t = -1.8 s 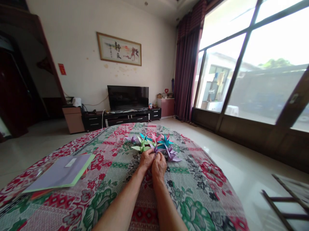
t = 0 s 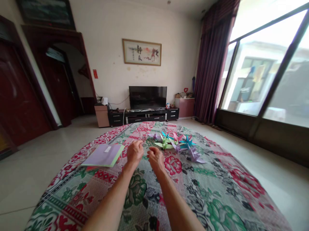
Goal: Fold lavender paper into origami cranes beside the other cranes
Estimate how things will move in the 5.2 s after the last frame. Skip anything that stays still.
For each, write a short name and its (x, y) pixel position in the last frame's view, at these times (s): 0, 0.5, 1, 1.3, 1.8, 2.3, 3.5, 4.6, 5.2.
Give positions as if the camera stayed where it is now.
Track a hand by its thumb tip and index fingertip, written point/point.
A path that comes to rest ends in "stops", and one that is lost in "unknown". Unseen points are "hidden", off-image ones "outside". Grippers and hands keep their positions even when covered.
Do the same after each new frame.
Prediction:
lavender paper sheet with white label: (103, 155) (99, 152) (98, 153) (99, 152) (100, 152) (99, 152) (99, 154) (113, 157) (111, 159)
light green paper sheet: (117, 156) (118, 152) (116, 153) (114, 154) (115, 156) (118, 150) (119, 151) (90, 160) (90, 160)
left hand: (139, 145)/(143, 142) (115, 156)/(113, 154) (113, 152)/(112, 153) (113, 152)/(113, 154) (114, 155)/(114, 159) (110, 153)/(111, 158) (108, 155)/(112, 153) (109, 152)/(111, 150) (123, 158)/(122, 153)
right hand: (151, 151)/(148, 148) (119, 157)/(116, 152) (118, 156)/(116, 153) (118, 151)/(115, 151) (120, 155)/(119, 151) (116, 152)/(114, 156) unknown

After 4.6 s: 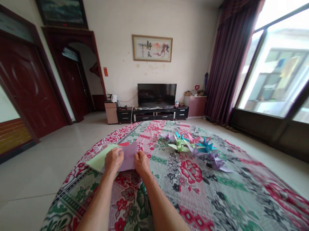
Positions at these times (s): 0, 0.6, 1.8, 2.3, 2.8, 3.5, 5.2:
lavender paper sheet: (130, 158) (136, 158) (157, 160) (167, 158) (166, 165) (169, 159) (169, 157)
left hand: (121, 152)/(122, 150) (134, 158)/(133, 153) (139, 161)/(135, 152) (155, 152)/(153, 151) (159, 157)/(157, 159) (154, 153)/(153, 152) (155, 159)/(156, 158)
right hand: (138, 154)/(134, 156) (142, 156)/(137, 158) (170, 160)/(166, 157) (181, 162)/(179, 157) (178, 161)/(176, 159) (181, 159)/(178, 160) unknown

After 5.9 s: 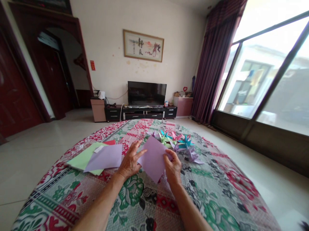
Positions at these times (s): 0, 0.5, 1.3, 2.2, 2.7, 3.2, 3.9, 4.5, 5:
lavender paper sheet: (153, 158) (153, 171) (156, 159) stops
left hand: (136, 163)/(148, 150) (136, 167)/(144, 165) (149, 168)/(155, 169) (150, 161)/(144, 166) unknown
right hand: (165, 155)/(166, 151) (170, 165)/(167, 162) (156, 167)/(155, 169) (156, 166)/(157, 169) (155, 169)/(157, 173) (156, 171)/(156, 174) (157, 170)/(157, 172) (157, 170)/(156, 172) (157, 165)/(158, 171)

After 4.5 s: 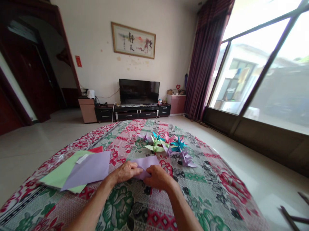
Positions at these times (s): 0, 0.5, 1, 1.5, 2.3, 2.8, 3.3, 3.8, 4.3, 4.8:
lavender paper sheet: (146, 165) (145, 165) (145, 166) (145, 167) (148, 166) (150, 168) (149, 168) (143, 162) (141, 156) (142, 156)
left hand: (141, 170)/(134, 177) (140, 169)/(131, 173) (141, 168)/(132, 171) (139, 166)/(135, 173) (138, 167)/(141, 157) (141, 168)/(142, 160) (139, 163)/(140, 154) (136, 157)/(129, 165) (132, 153)/(131, 159) (133, 152)/(134, 150)
right hand: (148, 180)/(148, 181) (148, 174)/(150, 180) (148, 172)/(148, 176) (149, 172)/(148, 174) (156, 164)/(155, 167) (159, 167)/(158, 167) (152, 165)/(151, 159) (151, 161)/(152, 161) (150, 163)/(150, 166) (152, 162)/(153, 162)

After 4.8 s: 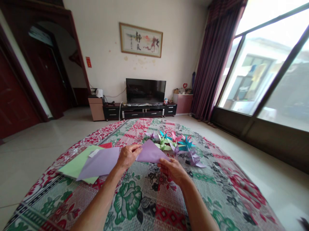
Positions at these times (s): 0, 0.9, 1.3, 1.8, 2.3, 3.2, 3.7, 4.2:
lavender paper sheet: (151, 153) (150, 151) (149, 150) (152, 148) (145, 159) (146, 167) (146, 165) (147, 163)
left hand: (141, 149)/(142, 147) (142, 150)/(136, 155) (140, 148)/(137, 155) (141, 155)/(142, 148) (137, 149)/(138, 150) (137, 157)/(137, 156) (134, 154)/(136, 154) (134, 152)/(133, 154)
right hand: (161, 159)/(161, 160) (161, 157)/(162, 158) (162, 157)/(162, 158) (162, 156)/(163, 157) (161, 157)/(158, 158) (158, 162)/(155, 165) (160, 160)/(157, 164) (161, 158)/(158, 162)

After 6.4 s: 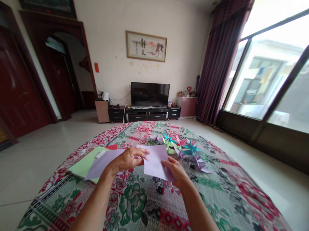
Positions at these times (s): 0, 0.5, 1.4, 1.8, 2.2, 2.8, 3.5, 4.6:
lavender paper sheet: (156, 161) (153, 175) (155, 174) (156, 168) (156, 166) (156, 165) (156, 169) (157, 155)
left hand: (145, 162)/(149, 162) (138, 171)/(145, 171) (143, 177)/(150, 175) (146, 174)/(146, 177) (147, 168)/(149, 162) (151, 165)/(150, 164) (148, 169)/(151, 159) (144, 151)/(141, 144)
right hand: (161, 162)/(160, 158) (159, 174)/(154, 166) (160, 192)/(157, 183) (167, 175)/(165, 174) (166, 165)/(165, 167) (166, 164)/(166, 163) (162, 166)/(162, 169) (165, 153)/(163, 153)

